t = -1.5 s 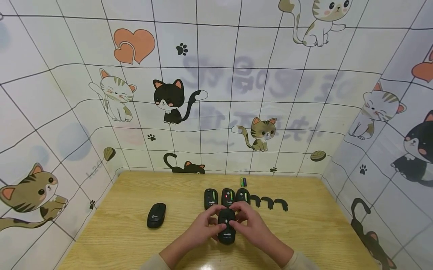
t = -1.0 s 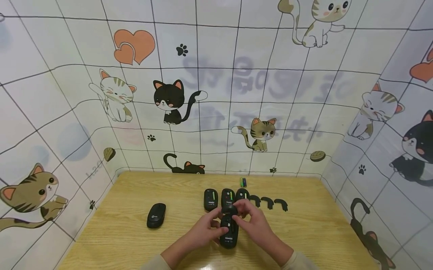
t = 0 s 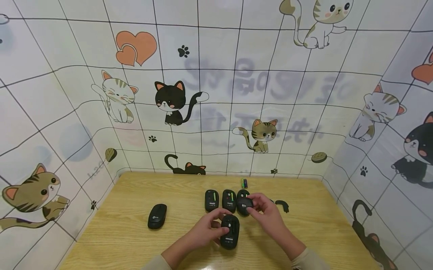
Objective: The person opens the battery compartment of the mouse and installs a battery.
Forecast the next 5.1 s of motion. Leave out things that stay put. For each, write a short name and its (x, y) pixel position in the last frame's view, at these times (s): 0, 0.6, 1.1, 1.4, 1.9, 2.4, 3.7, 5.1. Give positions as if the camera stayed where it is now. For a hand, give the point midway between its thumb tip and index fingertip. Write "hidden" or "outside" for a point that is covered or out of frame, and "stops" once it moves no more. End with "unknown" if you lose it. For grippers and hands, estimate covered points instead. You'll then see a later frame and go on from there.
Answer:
black battery cover: (246, 202) (258, 200) (271, 198) (278, 197) (288, 199) (294, 200) (295, 204) (297, 205)
right hand: (250, 204) (262, 202) (276, 199) (283, 199) (293, 199) (299, 201) (301, 205) (263, 185)

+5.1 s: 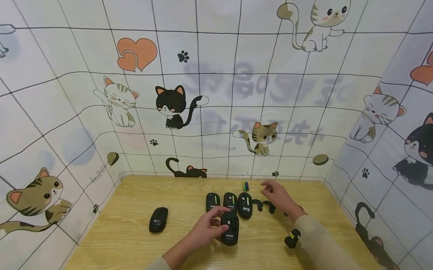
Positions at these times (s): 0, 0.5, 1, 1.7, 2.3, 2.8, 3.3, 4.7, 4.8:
blue battery: (247, 187) (247, 187) (246, 185) (251, 183) (251, 183) (247, 186) (243, 197) (231, 216) (231, 215)
right hand: (264, 188) (251, 184) (249, 185) (253, 184) (253, 183) (249, 188) (245, 198) (233, 215) (233, 215)

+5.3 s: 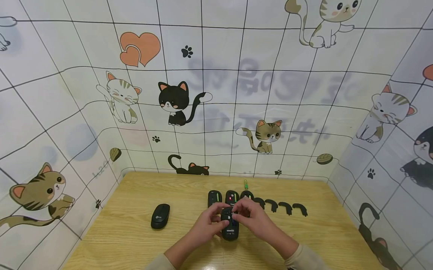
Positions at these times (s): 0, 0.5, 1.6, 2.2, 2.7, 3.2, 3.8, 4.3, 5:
black wireless mouse: (230, 224) (230, 222) (231, 223) (231, 223) (230, 222) (229, 220) (230, 218) (226, 219) (218, 213)
blue battery: (234, 214) (234, 213) hidden (235, 220) (234, 217) (233, 214) (234, 213) (230, 214) (222, 208)
left hand: (232, 215) (232, 214) (233, 215) (233, 214) (232, 212) (230, 209) (231, 218) (229, 219) (221, 214)
right hand: (235, 214) (235, 214) (234, 212) (234, 211) (233, 217) (233, 218) (234, 218) (230, 218) (222, 214)

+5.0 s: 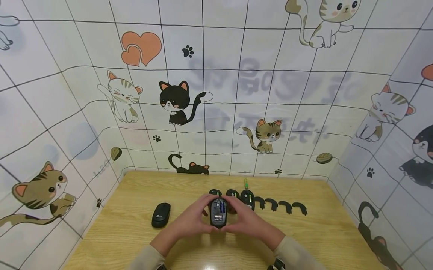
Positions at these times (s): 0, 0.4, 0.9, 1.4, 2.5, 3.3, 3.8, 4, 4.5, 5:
black wireless mouse: (219, 212) (211, 207) (203, 201) (199, 198) stops
blue battery: (223, 207) (214, 202) (206, 197) (203, 193) (200, 196) stops
left hand: (221, 213) (214, 207) (206, 202) (201, 198) (199, 200) (199, 201) (199, 201) (198, 201) (197, 200) (187, 202)
right hand: (223, 212) (215, 208) (207, 203) (204, 199) (202, 201) (202, 202) (203, 201) (203, 202) (201, 200) (194, 203)

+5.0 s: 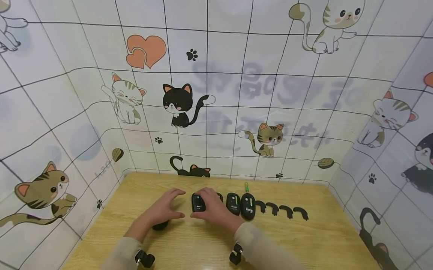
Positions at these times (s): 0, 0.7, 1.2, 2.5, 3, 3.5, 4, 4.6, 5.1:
black wireless mouse with logo: (160, 220) (161, 217) (161, 217) (164, 215) (176, 212) (191, 214) (205, 216) (220, 215) (223, 214)
left hand: (187, 204) (168, 211) (163, 217) (167, 216) (178, 213) (192, 215) (207, 217) (222, 216) (226, 217)
right hand: (195, 205) (174, 216) (167, 217) (168, 217) (179, 213) (194, 215) (209, 217) (224, 217) (227, 216)

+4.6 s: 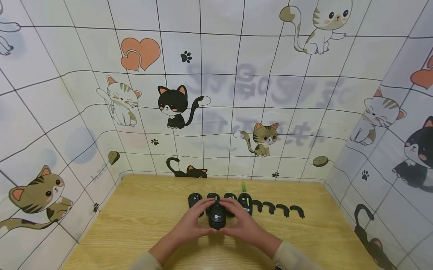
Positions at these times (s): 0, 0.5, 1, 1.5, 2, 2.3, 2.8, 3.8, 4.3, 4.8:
black wireless mouse with logo: (216, 214) (220, 214) (221, 212) (222, 213) (222, 211) (222, 214) (221, 219) (222, 222) (224, 224) (224, 226)
right hand: (221, 216) (223, 216) (225, 216) (227, 213) (227, 210) (228, 209) (227, 210) (227, 213) stops

